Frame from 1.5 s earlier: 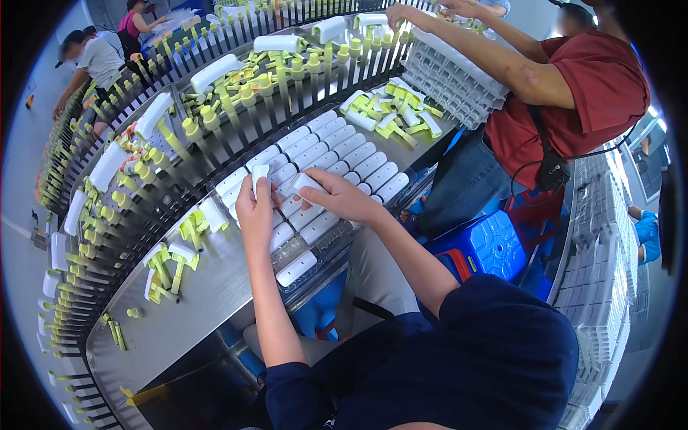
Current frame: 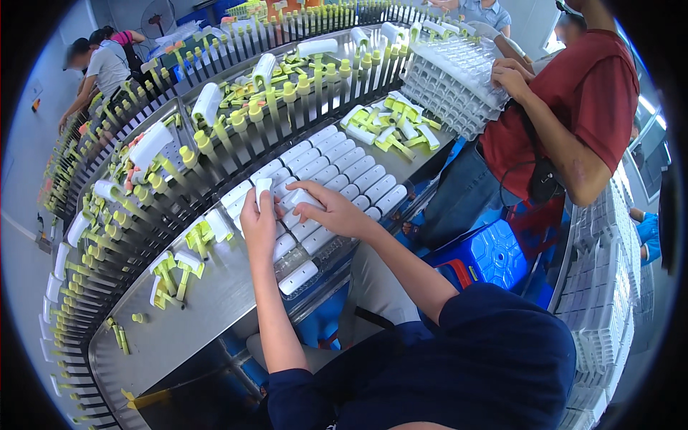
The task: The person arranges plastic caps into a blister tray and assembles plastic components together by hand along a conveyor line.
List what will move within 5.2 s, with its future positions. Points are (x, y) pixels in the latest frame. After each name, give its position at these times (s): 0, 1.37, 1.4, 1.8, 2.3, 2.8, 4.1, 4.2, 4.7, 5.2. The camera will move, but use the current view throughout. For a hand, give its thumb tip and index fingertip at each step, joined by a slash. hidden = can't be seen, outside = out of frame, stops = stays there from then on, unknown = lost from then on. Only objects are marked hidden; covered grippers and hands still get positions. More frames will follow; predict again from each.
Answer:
white plastic cap: (263, 191) (264, 190) (263, 191) (264, 190) (263, 190) (262, 190) (266, 218) stops
left hand: (265, 191)/(272, 190) (266, 191)/(273, 191) (266, 191)/(273, 190) (266, 190)/(274, 189) (265, 190)/(272, 187) (266, 190)/(271, 193) (275, 271)/(265, 257) (277, 274)/(268, 260) (274, 282)/(267, 269) (282, 283)/(276, 272)
right hand: (298, 210)/(288, 190) (298, 213)/(289, 195) (298, 213)/(289, 195) (299, 212)/(290, 194) (298, 212)/(289, 194) (297, 211)/(289, 195) (387, 132)/(404, 123) (368, 137)/(394, 124) (361, 150)/(369, 122) (374, 149)/(377, 127)

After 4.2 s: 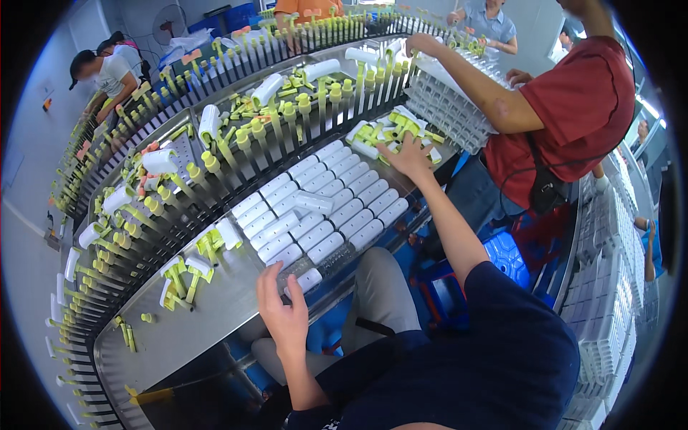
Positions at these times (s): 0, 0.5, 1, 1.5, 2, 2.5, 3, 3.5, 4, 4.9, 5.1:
white plastic cap: (278, 227) (278, 227) (278, 227) (278, 227) (278, 227) (278, 227) (278, 227) (278, 227) (278, 227) (146, 252) (128, 170)
bunch of green holders with white caps: (398, 137) (402, 134) (403, 137) (393, 138) (362, 138) (239, 221) (190, 286) (185, 290) stops
left hand: (289, 280)/(280, 266) (286, 287)/(280, 275) (294, 288)/(288, 278) (291, 290)/(285, 281) (283, 289)/(277, 281) (262, 289)/(258, 281) (214, 321)/(205, 316) (215, 308)/(185, 312) (261, 257)/(246, 245) (147, 243)/(149, 234) (136, 166)/(133, 161)
right hand: (380, 148)/(405, 135) (372, 160)/(380, 133) (385, 159)/(388, 137) (385, 148)/(385, 137) (368, 140)/(362, 130) (288, 240)/(258, 222) (228, 312)/(204, 306) (247, 317)/(225, 306) (321, 207)/(313, 182) (184, 145)/(188, 128) (175, 175)/(165, 148)

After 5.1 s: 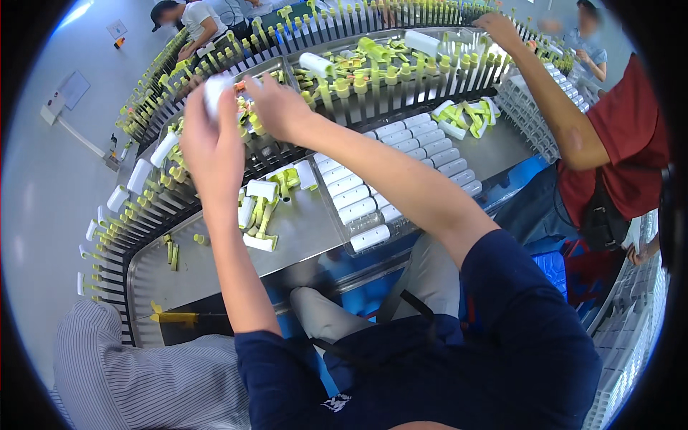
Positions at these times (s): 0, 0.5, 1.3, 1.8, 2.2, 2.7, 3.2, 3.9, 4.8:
white plastic cap: (218, 97) (308, 70) (261, 87) hidden hidden hidden hidden hidden hidden
white plastic cap: (370, 239) (370, 239) (372, 234) (372, 232) (182, 109) hidden hidden hidden hidden
white plastic cap: (395, 210) (395, 210) (386, 211) (393, 58) (315, 58) (265, 86) hidden hidden hidden
white plastic cap: (357, 211) (357, 211) (357, 211) (357, 211) (357, 211) (357, 211) (357, 211) (309, 124) (168, 148)
white plastic cap: (387, 197) (387, 197) (387, 197) (387, 197) (387, 197) (387, 197) (386, 199) (401, 131) (226, 91)
left hand: (229, 94)/(224, 91) (304, 77)/(316, 61) (375, 235)/(367, 230) (375, 239)/(371, 229) (180, 117)/(174, 101) (196, 134)/(183, 118) (302, 195)/(297, 187) (303, 127)/(303, 119) (182, 151)/(165, 143)
right hand: (259, 115)/(251, 89) (398, 196)/(388, 180) (392, 217)/(387, 204) (393, 44)/(390, 49) (312, 66)/(321, 63) (288, 116)/(284, 89) (390, 205)/(384, 194) (410, 121)/(400, 121) (234, 87)/(221, 79)

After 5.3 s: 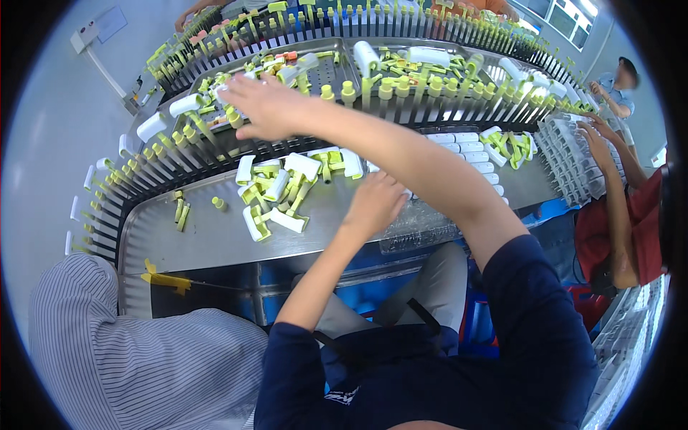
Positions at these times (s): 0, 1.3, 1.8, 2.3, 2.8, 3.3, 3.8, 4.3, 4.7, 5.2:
white plastic cap: (400, 191) (159, 120) hidden hidden hidden hidden hidden hidden hidden hidden
left hand: (403, 194)/(403, 182) (178, 126)/(169, 118) (391, 217)/(391, 211) (416, 217)/(417, 213) (395, 210)/(391, 201) (383, 173)/(383, 162) (377, 170)/(377, 157) (381, 169)/(380, 158) (390, 165)/(386, 154) (388, 169)/(388, 156)
right hand: (237, 134)/(220, 91) (375, 204)/(372, 193) (386, 182)/(377, 170) (193, 83)/(198, 79) (156, 200)/(148, 184) (424, 220)/(423, 208) (407, 203)/(410, 186) (411, 199)/(418, 185) (418, 192)/(423, 180) (416, 194)/(421, 180)

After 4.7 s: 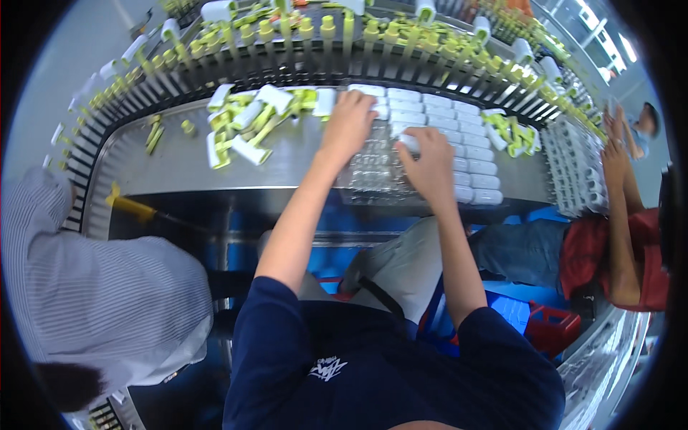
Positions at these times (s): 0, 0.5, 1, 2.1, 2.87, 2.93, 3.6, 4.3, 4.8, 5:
white plastic cap: (373, 110) (368, 111) (370, 116) (365, 112) (385, 116) (391, 116) (368, 109) (362, 114) (355, 109) (359, 113)
white plastic cap: (410, 143) (405, 145) (402, 148) (404, 147) (419, 147) (426, 147) (415, 143) (404, 144) stops
left hand: (375, 115)/(374, 103) (372, 120)/(375, 105) (373, 118)/(377, 107) (368, 115)/(372, 103) (377, 118)/(377, 106) (380, 118)/(380, 106) (366, 112)/(369, 97) (371, 115)/(369, 104) (364, 110)/(357, 98) (373, 113)/(365, 97)
right hand: (401, 147)/(408, 136) (397, 150)/(406, 137) (398, 152)/(407, 142) (398, 150)/(412, 141) (405, 146)/(416, 138) (409, 146)/(421, 138) (408, 143)/(422, 132) (398, 147)/(412, 136) stops

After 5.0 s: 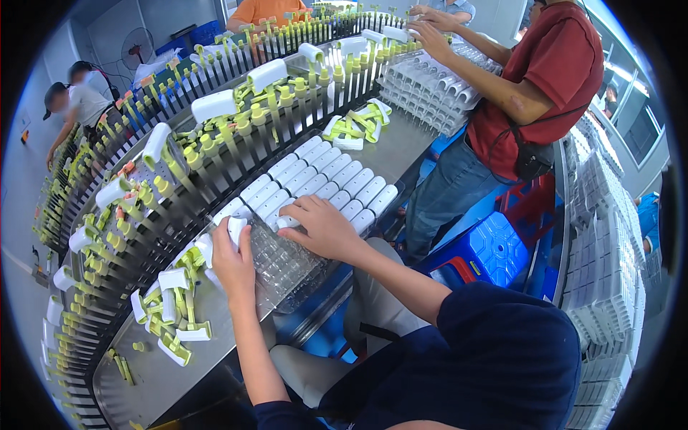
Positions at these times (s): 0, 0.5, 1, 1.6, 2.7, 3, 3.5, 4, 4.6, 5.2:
white plastic cap: (237, 229) (234, 234) (234, 234) (230, 237) (246, 207) (240, 209) (238, 210) (241, 198) (241, 204) (238, 203)
white plastic cap: (289, 221) (289, 221) (280, 295) hidden (282, 219) (281, 220) (285, 222) (292, 217) stops
left hand: (243, 228)/(227, 220) (243, 231)/(228, 225) (240, 232)/(228, 230) (239, 231)/(225, 227) (255, 204)/(242, 202) (248, 203)/(237, 202) (246, 205)/(235, 202) (251, 195)/(238, 197) stops
right hand: (284, 236)/(286, 216) (284, 235)/(286, 216) (269, 325)/(252, 290) outside (272, 212)/(280, 225) (273, 213)/(276, 225) (275, 215)/(281, 227) (287, 202)/(290, 216) (285, 209)/(289, 220) (287, 203)/(287, 213)

